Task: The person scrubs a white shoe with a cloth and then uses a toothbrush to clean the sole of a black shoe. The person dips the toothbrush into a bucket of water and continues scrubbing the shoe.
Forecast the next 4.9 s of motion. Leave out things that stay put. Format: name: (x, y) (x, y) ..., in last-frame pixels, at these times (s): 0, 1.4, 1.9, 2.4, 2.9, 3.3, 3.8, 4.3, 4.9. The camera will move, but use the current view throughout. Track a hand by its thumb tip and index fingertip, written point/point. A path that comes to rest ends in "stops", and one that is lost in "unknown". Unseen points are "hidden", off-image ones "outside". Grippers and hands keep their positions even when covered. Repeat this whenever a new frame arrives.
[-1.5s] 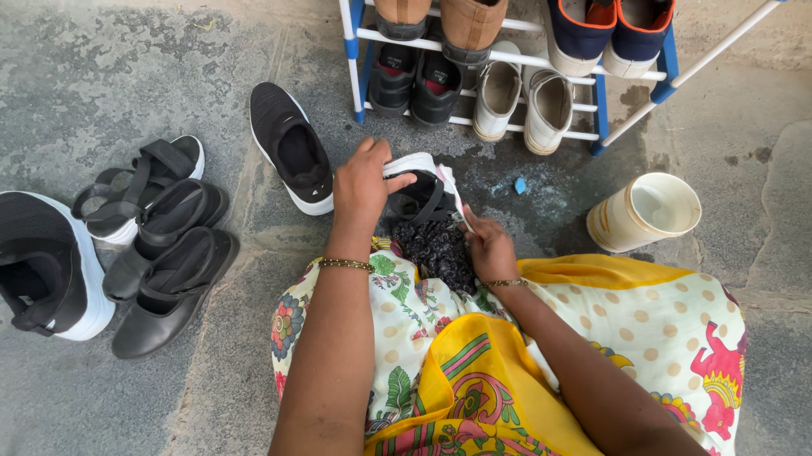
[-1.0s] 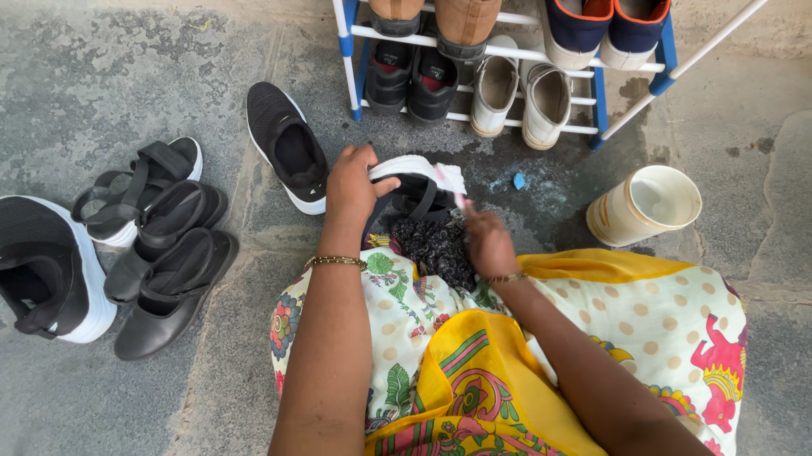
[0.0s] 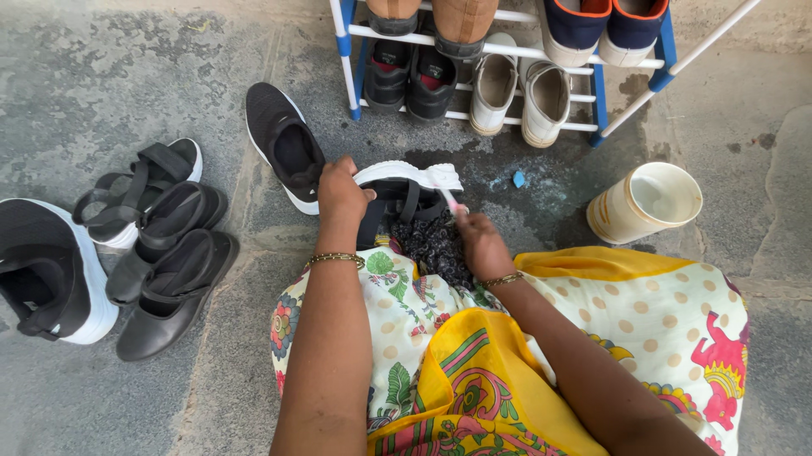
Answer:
black sandal with white sole: (401, 189) (402, 190) (401, 193) (402, 193) (405, 192) (404, 189) (387, 167) (386, 173) (404, 171)
pink and white toothbrush: (452, 201) (463, 197) (460, 195) (464, 198) (474, 197) (472, 205) (471, 202) (474, 196) (479, 183)
left hand: (372, 196)/(354, 172) (363, 200)/(349, 173) (359, 194)/(354, 173) (359, 195)/(354, 176) (363, 198)/(356, 177) (361, 192)/(352, 167) (424, 202)/(411, 173) (425, 202)/(413, 169) (415, 156)/(407, 163)
right hand: (473, 229)/(460, 207) (477, 228)/(469, 202) (476, 230)/(467, 202) (479, 229)/(470, 199) (482, 228)/(480, 201) (481, 231)/(475, 213) (480, 231)/(476, 210) (482, 226)/(478, 200) (484, 216)/(488, 191)

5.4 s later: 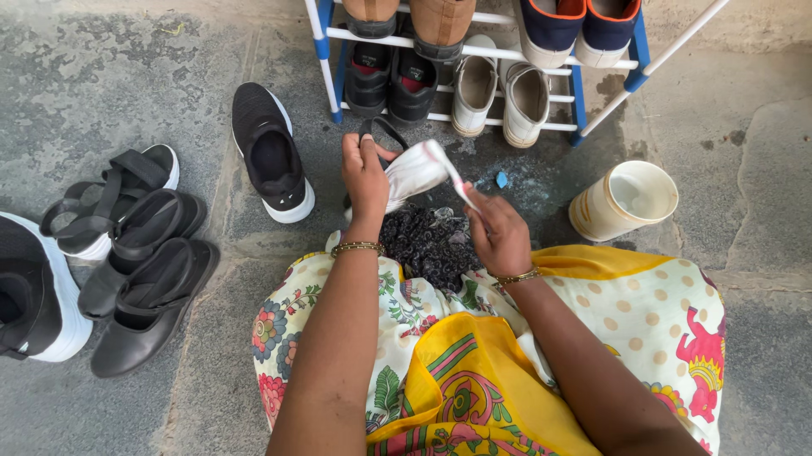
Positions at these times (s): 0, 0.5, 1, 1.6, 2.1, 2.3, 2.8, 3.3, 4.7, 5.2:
black sandal with white sole: (400, 172) (387, 171) (386, 169) (388, 164) (438, 143) (446, 142) (466, 147) (487, 176) (467, 155) (452, 158)
pink and white toothbrush: (459, 185) (446, 185) (429, 208) (472, 175) (675, 208) (674, 202) stops
left hand: (367, 135)/(373, 145) (342, 139)/(353, 147) (340, 140)/(351, 150) (336, 139)/(349, 149) (399, 136)/(411, 135) (401, 130)/(412, 135) (417, 134)/(429, 152) (431, 149)/(466, 143) (416, 144)/(437, 140) (395, 150)/(425, 137)
right hand: (472, 211)/(467, 184) (465, 219)/(458, 199) (457, 226)/(446, 222) (496, 203)/(495, 199) (690, 227)/(700, 215) (678, 208)/(681, 199) (615, 186)/(612, 180) (626, 184)/(625, 183) (458, 235)/(460, 186) (482, 253)/(467, 230)

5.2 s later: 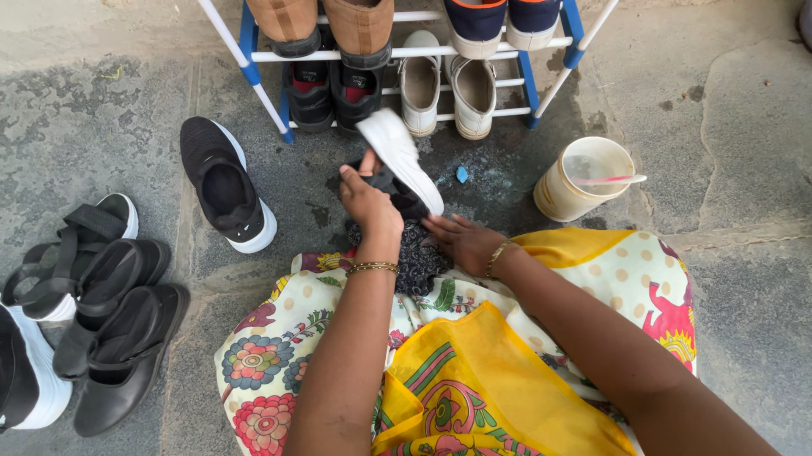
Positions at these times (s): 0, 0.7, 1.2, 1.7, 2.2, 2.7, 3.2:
left hand: (340, 168)/(370, 148) (340, 170)/(353, 159) (363, 169)/(359, 166) (382, 169)/(378, 167) (379, 174)/(373, 169) (377, 177)/(364, 171) (365, 174)/(361, 177)
right hand: (451, 253)/(434, 231) (584, 165)/(582, 168) (583, 163)/(586, 166) (441, 173)/(405, 136) (428, 220)/(423, 174) (425, 233)/(445, 183) (475, 195)/(468, 186)

